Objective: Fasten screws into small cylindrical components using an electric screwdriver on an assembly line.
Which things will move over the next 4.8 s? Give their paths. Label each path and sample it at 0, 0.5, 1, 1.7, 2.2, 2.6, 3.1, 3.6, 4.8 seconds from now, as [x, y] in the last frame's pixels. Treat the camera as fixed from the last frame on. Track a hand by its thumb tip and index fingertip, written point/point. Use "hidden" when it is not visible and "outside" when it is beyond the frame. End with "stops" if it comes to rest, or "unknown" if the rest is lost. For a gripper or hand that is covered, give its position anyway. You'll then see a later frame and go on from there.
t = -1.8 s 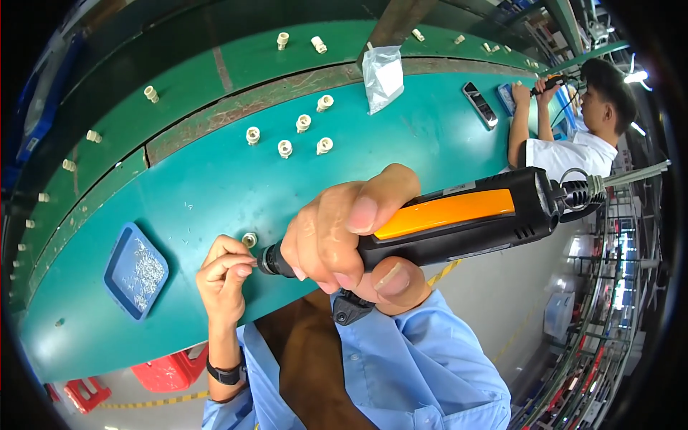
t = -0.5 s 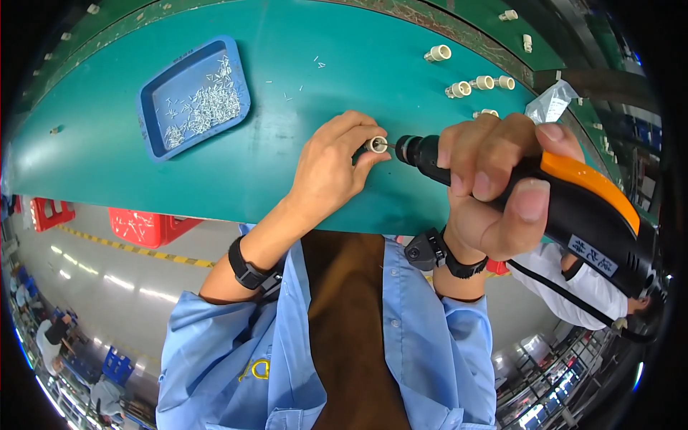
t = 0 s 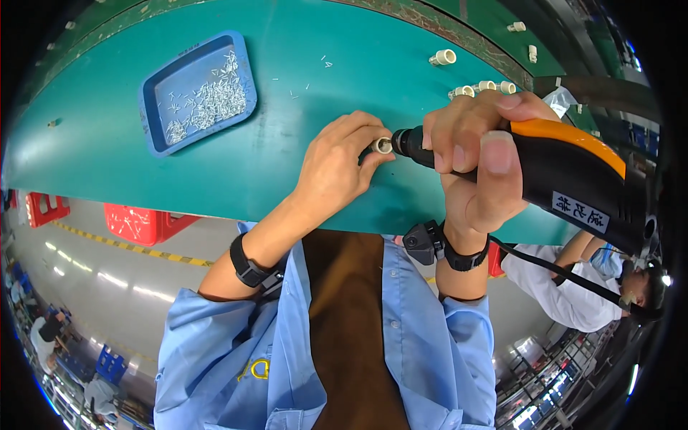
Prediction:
black and orange electric screwdriver: [532, 172] [573, 203] [463, 29] [551, 179] [550, 189] [549, 197] [546, 195] [522, 163] [614, 266]
cream cylindrical socket: [383, 145] [388, 147] [376, 135] hidden hidden hidden [368, 131] stops
left hand: [387, 157]/[383, 138] [387, 153]/[387, 138] [377, 142]/[376, 122] [368, 135]/[368, 117] [365, 135]/[364, 125] [367, 139]/[365, 131] [369, 147]/[366, 131] [369, 144]/[363, 129] [371, 140]/[366, 122]
right hand: [493, 142]/[502, 86] [605, 195]/[608, 133] outside [594, 226]/[612, 151] unknown

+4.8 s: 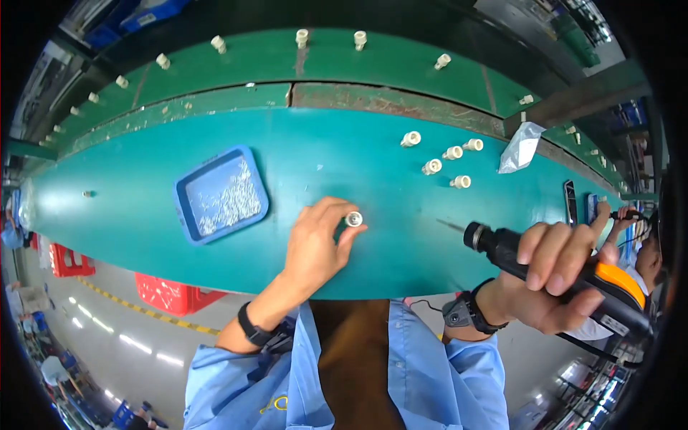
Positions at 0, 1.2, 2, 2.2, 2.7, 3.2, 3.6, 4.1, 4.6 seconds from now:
black and orange electric screwdriver: [564, 277] [547, 265] [482, 195] [420, 149] [449, 161] [467, 199] [487, 212] [470, 213] [460, 218]
cream cylindrical socket: [354, 219] [438, 83] stops
cream cylindrical socket: [360, 40] [380, 47] [377, 224] [374, 223] [368, 220] stops
left hand: [358, 223]/[350, 211] [381, 49]/[379, 42] [373, 228]/[378, 215] [371, 230]/[378, 216] [376, 235]/[374, 204] [363, 199]/[361, 190] [357, 196]/[350, 192] [360, 202]/[343, 195] [364, 208]/[347, 201]
right hand: [597, 315]/[618, 254] [522, 258]/[536, 235] [484, 184]/[481, 135] [387, 142]/[390, 101] [448, 145]/[446, 104] [485, 195]/[480, 149] [511, 216]/[522, 158] [500, 233]/[507, 162] [486, 241]/[479, 177]

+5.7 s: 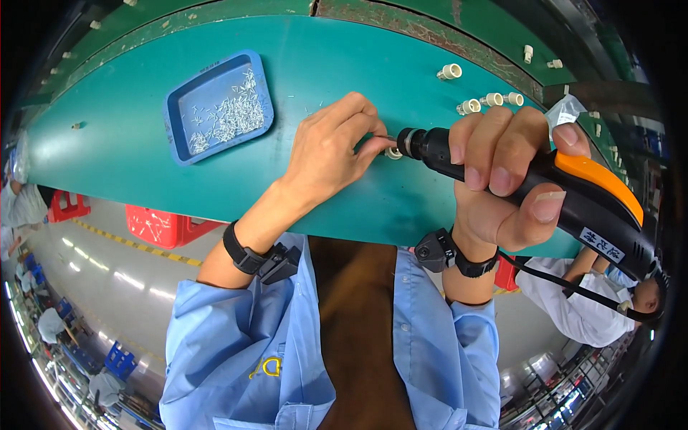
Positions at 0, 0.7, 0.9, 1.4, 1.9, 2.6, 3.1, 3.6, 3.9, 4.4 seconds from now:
black and orange electric screwdriver: hidden [561, 220] [544, 196] [529, 175] [525, 167] [577, 233] [561, 229] [545, 222] [546, 225] [534, 202]
left hand: [386, 143]/[376, 134] [374, 153]/[378, 138] [378, 154]/[380, 137] [392, 161]/[395, 144] [391, 160]/[395, 144] [389, 162]/[392, 145] [376, 167]/[382, 161] [388, 161]/[390, 157] [398, 171]/[393, 158] [399, 163]/[398, 145]

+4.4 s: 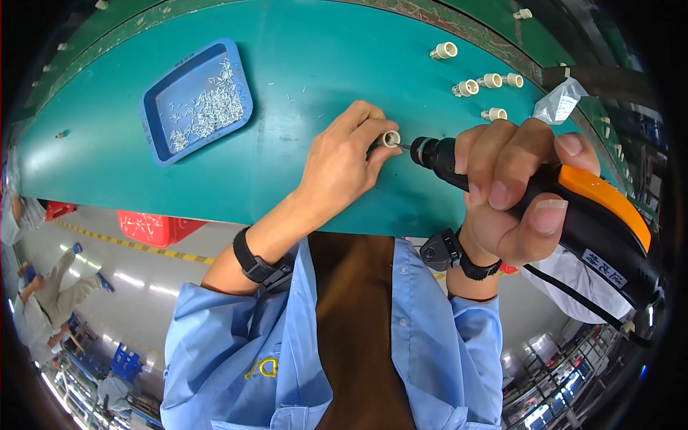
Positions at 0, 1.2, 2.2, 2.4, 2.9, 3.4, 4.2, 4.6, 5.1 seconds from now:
black and orange electric screwdriver: [548, 204] [539, 180] [594, 272] [595, 263] [592, 264] [591, 269] [578, 278] [579, 268] [582, 270]
cream cylindrical socket: [390, 139] [393, 137] outside outside stops
cream cylindrical socket: hidden hidden outside outside outside [476, 21] [445, 110] stops
cream cylindrical socket: hidden hidden outside outside outside outside outside outside [391, 131]
left hand: [393, 150]/[392, 131] [392, 148]/[393, 133] outside outside outside [408, 78]/[429, 68] [417, 64]/[404, 27] outside [375, 124]/[391, 108]
right hand: [559, 234]/[573, 136] [479, 146]/[505, 93] [588, 252]/[602, 237] [589, 253]/[599, 233] [588, 254]/[595, 234] [584, 261]/[598, 228] [573, 264]/[590, 236] [575, 255]/[590, 227] [584, 270]/[610, 227]

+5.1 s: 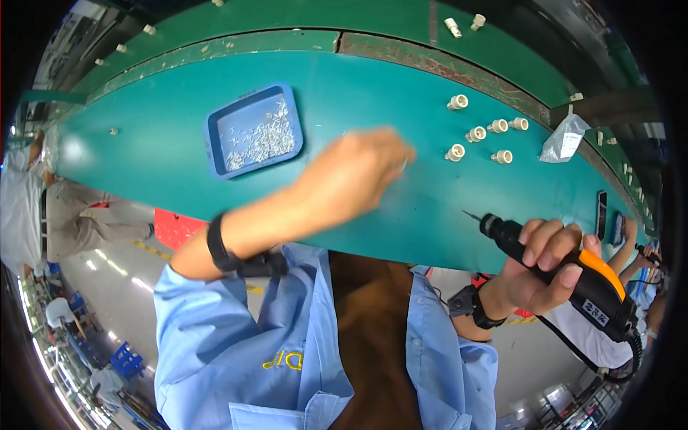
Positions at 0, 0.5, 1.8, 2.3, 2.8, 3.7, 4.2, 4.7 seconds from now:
black and orange electric screwdriver: [568, 271] [443, 158] [533, 219] [528, 220] [519, 226] [483, 184] [472, 165] [459, 159]
cream cylindrical socket: [402, 164] hidden [385, 167] stops
left hand: [396, 163]/[408, 150] [375, 207]/[382, 197] [392, 185]/[394, 152] [403, 185]/[406, 173] [403, 188]/[398, 181] [390, 180]/[380, 180] unknown
right hand: [570, 272]/[590, 228] [414, 142]/[425, 107] [564, 237]/[584, 174] [564, 257]/[576, 194] [560, 274]/[573, 202] [501, 182]/[498, 107] [457, 150]/[461, 94] [443, 143]/[447, 94]

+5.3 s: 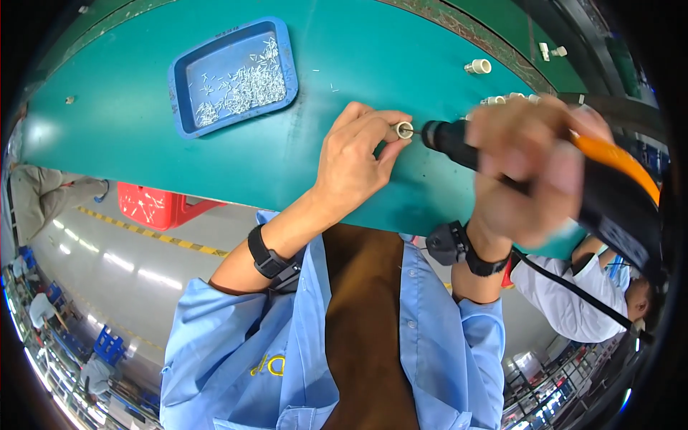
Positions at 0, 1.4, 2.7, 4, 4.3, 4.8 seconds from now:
black and orange electric screwdriver: [554, 177] [557, 212] [539, 165] [599, 239] [595, 252] [587, 288]
cream cylindrical socket: [403, 130] [402, 132] [406, 133] outside stops
cream cylindrical socket: hidden hidden hidden outside outside [448, 97]
left hand: [399, 141]/[390, 140] [404, 158]/[400, 146] [402, 144]/[402, 126] outside outside [447, 106]/[461, 95]
right hand: [563, 163]/[576, 99] [580, 248]/[601, 165] [514, 152]/[528, 96] [591, 239]/[599, 214] [588, 243]/[595, 221] [584, 288]/[601, 250]

